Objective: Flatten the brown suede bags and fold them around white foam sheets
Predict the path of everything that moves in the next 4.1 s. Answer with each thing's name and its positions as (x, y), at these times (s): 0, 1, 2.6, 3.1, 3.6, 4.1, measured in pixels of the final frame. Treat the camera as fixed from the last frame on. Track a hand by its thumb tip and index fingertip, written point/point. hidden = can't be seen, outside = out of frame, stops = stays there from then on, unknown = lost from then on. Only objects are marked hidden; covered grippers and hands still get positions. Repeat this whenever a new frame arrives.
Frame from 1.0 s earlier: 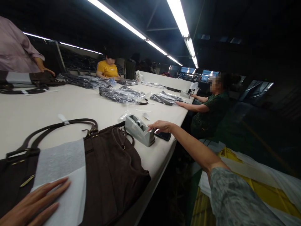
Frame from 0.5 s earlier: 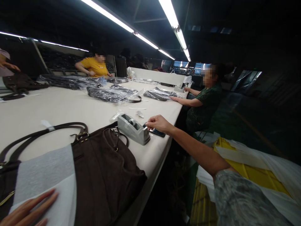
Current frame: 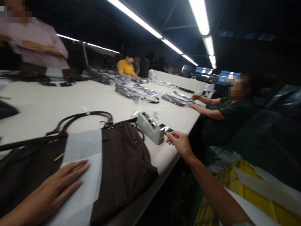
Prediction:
white foam sheet: (81, 173) (85, 186) hidden hidden (80, 185) (81, 189)
piece of clear tape: (165, 134) (89, 161) hidden hidden hidden hidden
piece of clear tape: hidden hidden hidden (163, 125) (157, 134) (79, 163)
right hand: (166, 134)/(166, 138) (87, 162)/(95, 161) (159, 122)/(160, 128) (163, 123)/(165, 126) (155, 135)/(155, 139) (79, 154)/(75, 159)

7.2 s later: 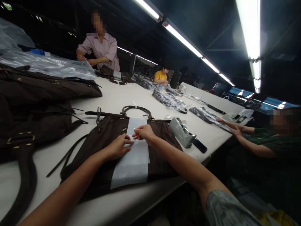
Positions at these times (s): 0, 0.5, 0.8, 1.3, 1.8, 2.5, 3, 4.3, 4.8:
brown suede handbag: (126, 152) (126, 152) (126, 152) (126, 152) (126, 152) (126, 154) (141, 146) (129, 150) (116, 67)
white foam sheet: (134, 153) (135, 153) (134, 153) (134, 154) (135, 154) (139, 147) (139, 144) (134, 147) (110, 97)
left hand: (130, 149)/(134, 145) (129, 150)/(134, 148) (129, 150)/(134, 146) (130, 150)/(133, 147) (130, 149)/(130, 148) (143, 183)/(141, 159) (144, 184)/(149, 158) (143, 165)/(149, 153) unknown
right hand: (134, 131)/(135, 133) (130, 136)/(130, 137) (126, 136)/(132, 136) (132, 145)/(138, 140) (147, 161)/(146, 153) (195, 155)/(185, 151) (195, 151)/(186, 147) (189, 171)/(186, 164) (158, 101)/(170, 86)

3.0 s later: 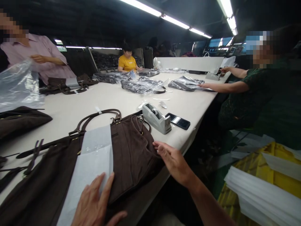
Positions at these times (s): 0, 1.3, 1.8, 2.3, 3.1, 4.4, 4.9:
brown suede handbag: (87, 173) (77, 184) hidden (69, 179) (69, 192) (85, 182) (97, 161)
white foam sheet: (93, 166) (78, 178) outside (91, 168) (90, 177) (103, 177) (101, 164)
left hand: (117, 206)/(111, 178) (98, 194)/(109, 171) unknown
right hand: (158, 145)/(154, 140) (166, 165)/(164, 156) (32, 116)/(65, 74) (93, 155)/(89, 152) (100, 174)/(98, 170) (138, 144)/(146, 139) (141, 130)/(142, 138)

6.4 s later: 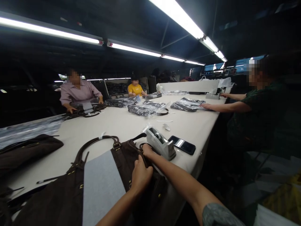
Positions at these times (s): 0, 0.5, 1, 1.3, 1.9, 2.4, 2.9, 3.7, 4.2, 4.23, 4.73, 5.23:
brown suede handbag: (96, 188) (101, 194) (110, 187) (109, 193) (122, 187) (120, 188) (90, 225) outside outside outside (101, 222) (111, 211)
white foam sheet: (103, 187) (106, 187) (113, 181) (113, 187) (125, 185) (124, 182) (109, 201) outside outside outside (114, 210) (121, 205)
left hand: (148, 167)/(143, 157) (152, 167)/(145, 160) (151, 167)/(150, 164) (150, 159)/(145, 154) (161, 178)/(162, 176) (168, 182)/(163, 181) (162, 181)/(162, 171) outside outside outside outside outside

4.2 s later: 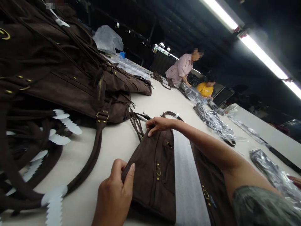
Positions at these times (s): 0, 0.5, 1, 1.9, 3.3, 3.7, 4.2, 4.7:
brown suede handbag: (179, 176) (176, 179) (170, 173) (176, 177) (175, 168) (179, 168) (180, 167) (183, 170)
white foam sheet: (188, 179) (191, 185) (177, 178) (185, 181) (174, 176) (179, 169) (181, 168) (184, 171)
left hand: (130, 166)/(127, 172) (119, 171)/(119, 173) (128, 173)/(143, 161) (155, 183)/(155, 179) unknown
right hand: (149, 137)/(151, 132) (136, 132)/(138, 131) (140, 125)/(142, 116) (174, 167)/(176, 154) (206, 175)/(204, 168) (208, 163)/(203, 159) (205, 166)/(206, 167) (223, 176)/(214, 174)

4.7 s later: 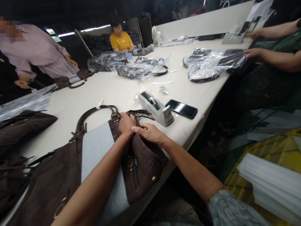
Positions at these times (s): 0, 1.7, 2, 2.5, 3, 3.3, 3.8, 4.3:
brown suede handbag: (96, 169) (94, 192) (83, 188) (84, 194) (82, 168) (82, 139) (88, 119) (83, 100)
white foam sheet: (101, 166) (102, 184) (96, 179) (94, 186) (90, 164) (88, 134) (89, 118) (80, 99)
right hand: (133, 129)/(135, 131) (149, 170)/(149, 157) (146, 153)/(144, 149) (156, 159)/(157, 142) (133, 136)/(128, 134) (122, 113)/(119, 115) (115, 121)/(106, 118) (95, 116)/(96, 112)

